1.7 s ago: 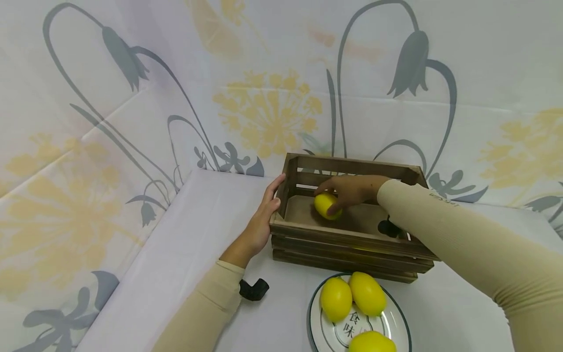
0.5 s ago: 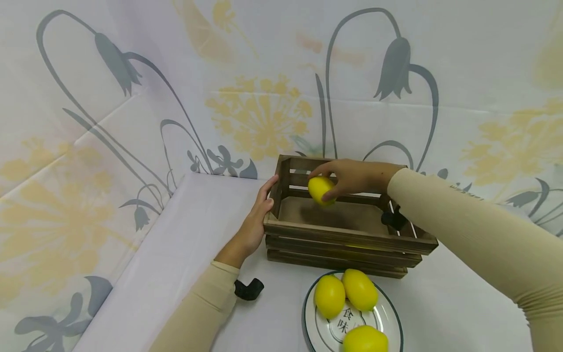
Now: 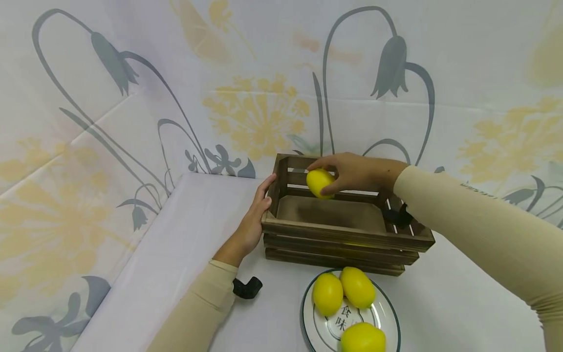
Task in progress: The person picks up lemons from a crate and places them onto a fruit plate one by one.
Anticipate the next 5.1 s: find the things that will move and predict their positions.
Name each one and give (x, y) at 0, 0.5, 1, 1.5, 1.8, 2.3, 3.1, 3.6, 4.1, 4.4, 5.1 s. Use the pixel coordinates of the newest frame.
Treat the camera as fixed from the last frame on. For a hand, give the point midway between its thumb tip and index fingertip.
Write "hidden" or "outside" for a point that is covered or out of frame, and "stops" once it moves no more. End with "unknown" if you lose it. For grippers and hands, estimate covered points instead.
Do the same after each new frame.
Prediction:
yellow lemon: (321, 183) (324, 182) (330, 185) (338, 192) (343, 196) (353, 206) (366, 215) (369, 231) (374, 257) (376, 268) (380, 280)
right hand: (316, 183) (318, 181) (323, 184) (331, 190) (337, 193) (347, 203) (360, 213) (365, 227) (372, 253) (374, 264) (380, 273)

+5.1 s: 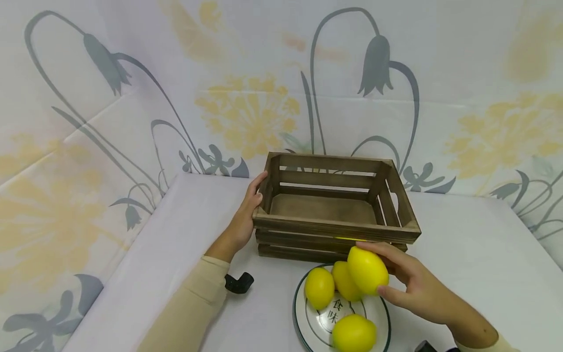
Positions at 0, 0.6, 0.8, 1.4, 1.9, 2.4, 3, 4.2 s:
yellow lemon: (368, 271) (370, 281) (373, 282) (373, 284) (370, 287) (365, 289) (363, 288) (362, 286)
right hand: (368, 264) (368, 274) (369, 276) (369, 278) (365, 281) (361, 285) (359, 284) (363, 277)

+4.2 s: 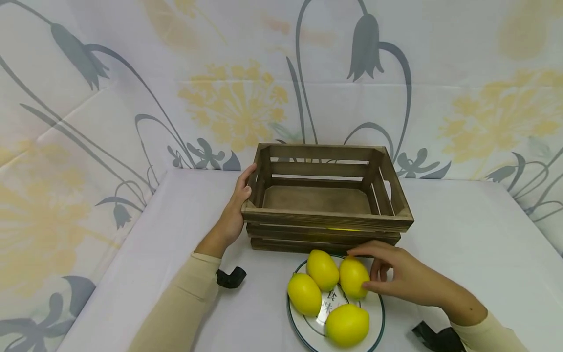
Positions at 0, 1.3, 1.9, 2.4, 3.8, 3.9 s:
right hand: (356, 269) (371, 232) (374, 186) (361, 173) (338, 173) (337, 174)

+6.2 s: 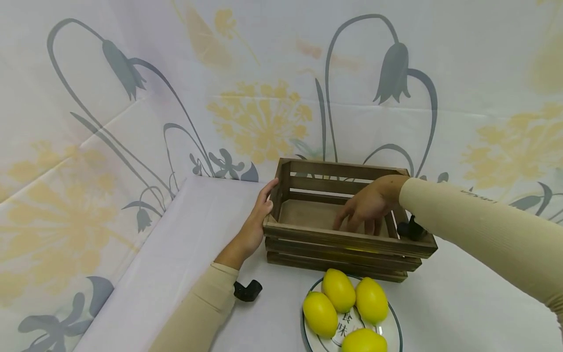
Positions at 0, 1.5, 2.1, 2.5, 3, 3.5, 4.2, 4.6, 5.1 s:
yellow lemon: hidden (343, 234) (338, 227) (337, 226) (339, 227) (342, 218) (343, 201) (347, 196) (350, 190)
right hand: (342, 232) (342, 231) (337, 225) (335, 223) (334, 223) (335, 214) (338, 198) (343, 191) (349, 187)

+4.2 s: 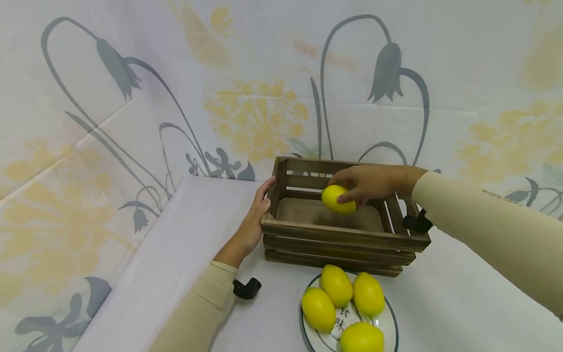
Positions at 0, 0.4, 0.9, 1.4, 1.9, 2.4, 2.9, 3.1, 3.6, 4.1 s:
yellow lemon: (339, 198) (343, 193) (346, 187) (347, 199) (346, 223) (350, 256) (351, 280) (349, 291) (351, 307) (353, 308)
right hand: (334, 196) (339, 189) (345, 184) (351, 198) (351, 225) (354, 258) (354, 277) (350, 289) (347, 305) (348, 308)

